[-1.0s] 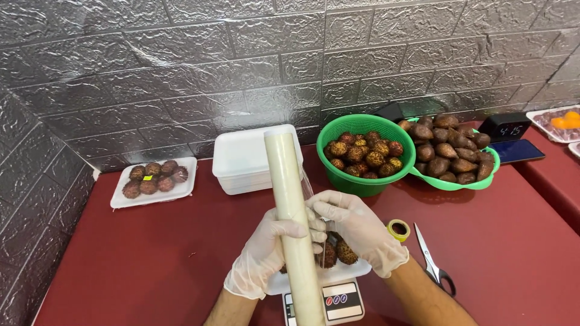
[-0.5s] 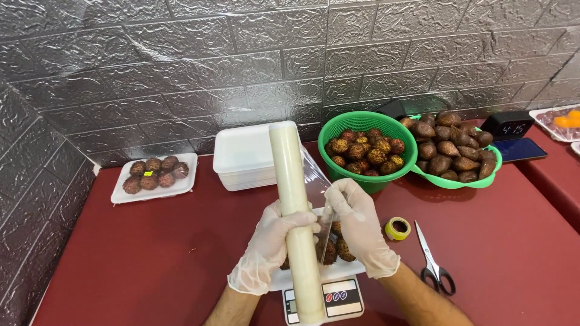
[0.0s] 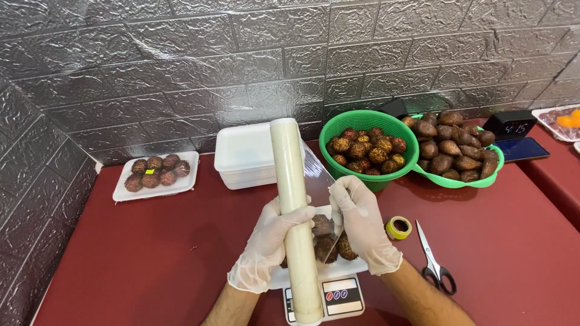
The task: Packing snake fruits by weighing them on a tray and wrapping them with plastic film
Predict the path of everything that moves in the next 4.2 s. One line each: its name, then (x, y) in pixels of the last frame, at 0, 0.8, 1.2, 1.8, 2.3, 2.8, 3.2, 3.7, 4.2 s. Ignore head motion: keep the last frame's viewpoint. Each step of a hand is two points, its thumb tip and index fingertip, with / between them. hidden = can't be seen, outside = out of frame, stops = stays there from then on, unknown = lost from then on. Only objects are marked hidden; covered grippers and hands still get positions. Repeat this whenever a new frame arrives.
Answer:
roll of plastic cling film: (296, 223) (271, 216) (259, 212) (258, 211) (261, 212) (295, 226) (299, 228) (294, 223) (300, 225)
left hand: (313, 209)/(310, 201) (271, 204)/(283, 186) (258, 202)/(273, 183) (262, 202)/(269, 175) (266, 202)/(274, 179) (303, 220)/(311, 202) (308, 224)/(315, 206) (314, 209)/(307, 199) (320, 210)/(310, 205)
right hand: (333, 187)/(334, 200) (312, 206)/(302, 223) (299, 231)/(308, 238) (308, 222)/(309, 225) (311, 226)/(314, 230) (320, 189)/(305, 202) (318, 195)/(325, 209) (331, 186)/(335, 198) (339, 180)/(339, 189)

